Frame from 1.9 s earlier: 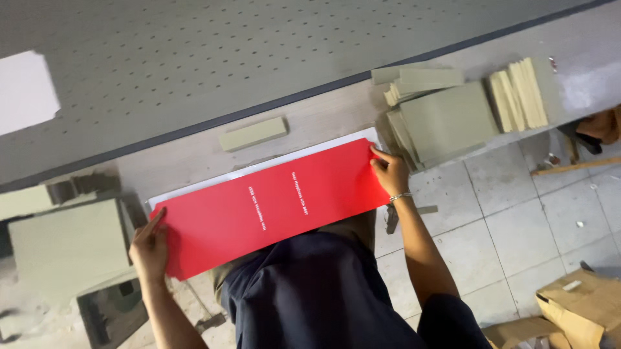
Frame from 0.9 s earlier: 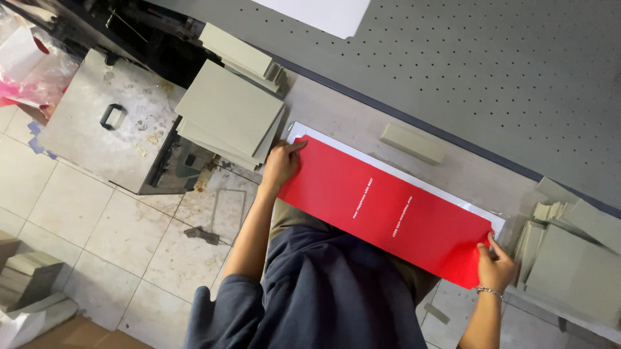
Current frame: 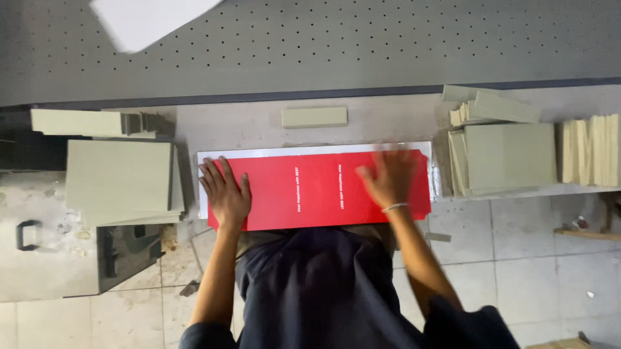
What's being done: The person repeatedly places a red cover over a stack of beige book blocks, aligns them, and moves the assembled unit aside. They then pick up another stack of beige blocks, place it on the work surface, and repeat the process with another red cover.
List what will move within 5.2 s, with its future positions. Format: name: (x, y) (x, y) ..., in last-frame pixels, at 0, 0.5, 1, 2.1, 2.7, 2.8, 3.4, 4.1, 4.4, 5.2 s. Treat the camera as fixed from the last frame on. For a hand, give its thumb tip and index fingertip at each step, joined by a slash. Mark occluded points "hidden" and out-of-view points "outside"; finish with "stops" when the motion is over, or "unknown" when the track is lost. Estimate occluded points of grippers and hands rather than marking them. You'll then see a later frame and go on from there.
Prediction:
red cover sheet with white back: (319, 190) (310, 196) (324, 192) (320, 175) (474, 11) stops
large beige board: (510, 156) (510, 156) (510, 156) (510, 156) (510, 156) (510, 156) (504, 156) (444, 172) (391, 189) (385, 184)
left hand: (246, 176)/(221, 158) (282, 180)/(264, 158) (246, 174)/(223, 153) (209, 182)/(207, 171) (217, 49)/(194, 27) (236, 107)/(218, 84) (282, 202)/(260, 175) (282, 201)/(260, 173) (285, 204)/(265, 178) (185, 192)/(175, 176)
right hand: (354, 169)/(372, 147) (381, 165)/(403, 142) (308, 187)/(315, 167) (446, 161)/(448, 152) (432, 37)/(435, 32) (406, 91)/(406, 92) (462, 194)/(519, 152) (433, 190)/(452, 178) (388, 216)/(370, 209) (380, 209)/(363, 197)

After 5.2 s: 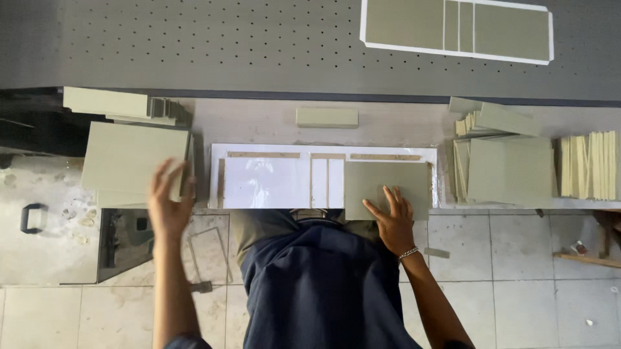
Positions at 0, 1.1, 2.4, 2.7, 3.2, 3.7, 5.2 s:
large beige board: (134, 158) (141, 180) (266, 187) stops
narrow beige spine strip: hidden hidden hidden hidden hidden (493, 118) (343, 181)
left hand: (195, 180)/(187, 164) (163, 199)/(169, 178) (296, 200)/(288, 187) (304, 181)/(301, 165) (300, 179)/(299, 155) (302, 175)/(303, 157) (313, 196)/(318, 175)
right hand: (379, 215)/(364, 201) (364, 230)/(364, 200) (361, 203)/(366, 192) (357, 187)/(362, 176) (480, 139)/(492, 101) (487, 132)/(490, 115) (336, 193)/(344, 175)

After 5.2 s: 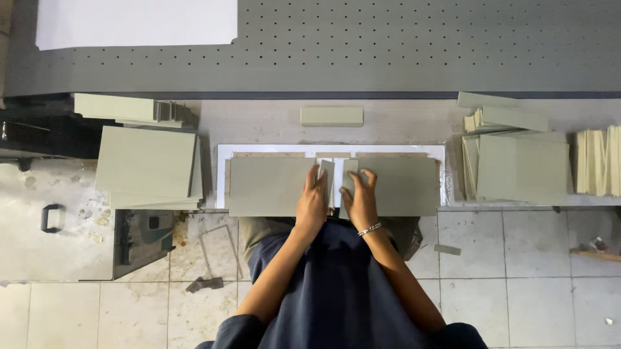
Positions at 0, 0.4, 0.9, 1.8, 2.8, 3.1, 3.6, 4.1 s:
narrow beige spine strip: (326, 176) (324, 179) (326, 179) (324, 181) (326, 184) (327, 185) (326, 186) (324, 189)
narrow beige spine strip: (349, 178) (343, 181) (340, 183) stops
left hand: (319, 194)/(324, 173) (318, 194)/(324, 176) (323, 188)/(323, 169) (322, 184)/(321, 168) (321, 185)/(322, 167) (324, 180)/(323, 165) stops
right hand: (342, 190)/(350, 173) (338, 194)/(342, 175) (338, 191)/(338, 174) (335, 186)/(337, 169) (338, 188)/(338, 170) (341, 188)/(340, 166) stops

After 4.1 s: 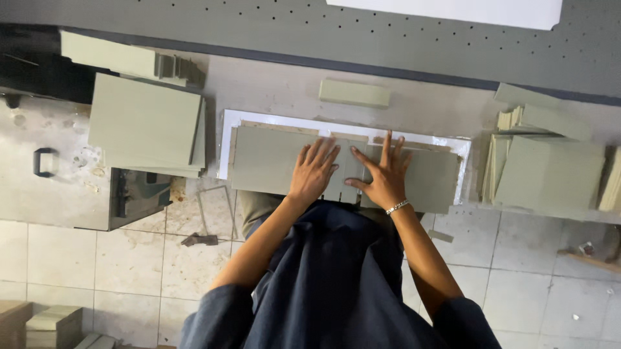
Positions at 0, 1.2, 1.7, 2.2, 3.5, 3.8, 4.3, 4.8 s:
red cover sheet with white back: (446, 10) (446, 10) (446, 10) (446, 10) (429, 219) (375, 190) (370, 183) (369, 179)
left hand: (338, 164)/(341, 147) (350, 187)/(355, 156) (229, 151)/(225, 152) (238, 203)/(235, 193) (161, 120)/(181, 120) (166, 148)/(185, 133) (228, 145)/(238, 129) (231, 141)/(238, 127)
right hand: (346, 184)/(353, 149) (362, 187)/(380, 155) (413, 167)/(429, 150) (459, 53)/(495, 24) (471, 129)/(484, 121) (474, 169)/(475, 147) (454, 180)/(458, 161) (454, 178)/(458, 158)

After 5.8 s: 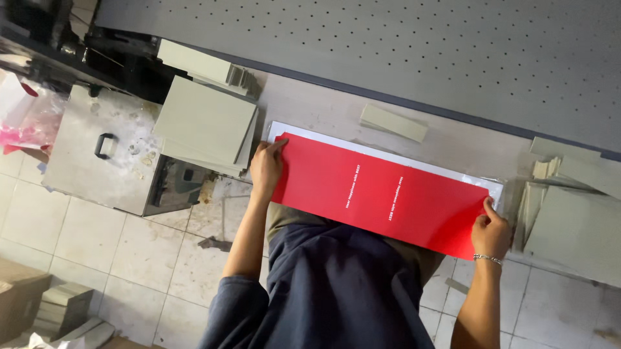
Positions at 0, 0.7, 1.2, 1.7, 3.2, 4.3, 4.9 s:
red cover sheet with white back: (376, 194) (376, 194) (374, 193) (379, 191) (395, 187) outside outside
left hand: (274, 154)/(285, 139) (275, 152)/(286, 141) (299, 155)/(290, 140) (340, 165)/(335, 147) (306, 183)/(315, 178) (314, 153)/(305, 153) (316, 173)/(309, 160)
right hand: (487, 219)/(486, 199) (487, 219)/(486, 199) (436, 200)/(450, 190) (444, 186)/(474, 170) (447, 218)/(439, 200) (479, 192)/(486, 201) (559, 277)/(590, 239)

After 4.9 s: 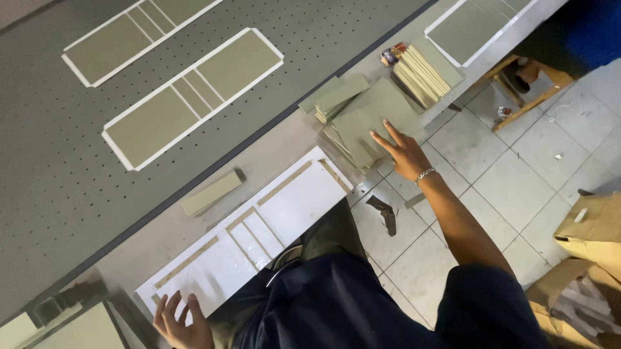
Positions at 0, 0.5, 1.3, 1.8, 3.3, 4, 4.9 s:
large beige board: (378, 121) (319, 202) (306, 205) stops
large beige board: (82, 332) (82, 332) (82, 332) (82, 332) (146, 320) (211, 282) (222, 273)
left hand: (192, 295)/(175, 295) (189, 307)/(181, 305) (183, 314)/(177, 311) (201, 294)/(194, 290) (173, 344)/(171, 325) (230, 302)/(230, 286) (206, 206)/(198, 188)
right hand: (396, 160)/(372, 131) (333, 208)/(310, 218) (315, 226)/(300, 228) (316, 226)/(302, 227) (291, 225)/(281, 187) (292, 225)/(278, 190) (229, 190)/(218, 180)

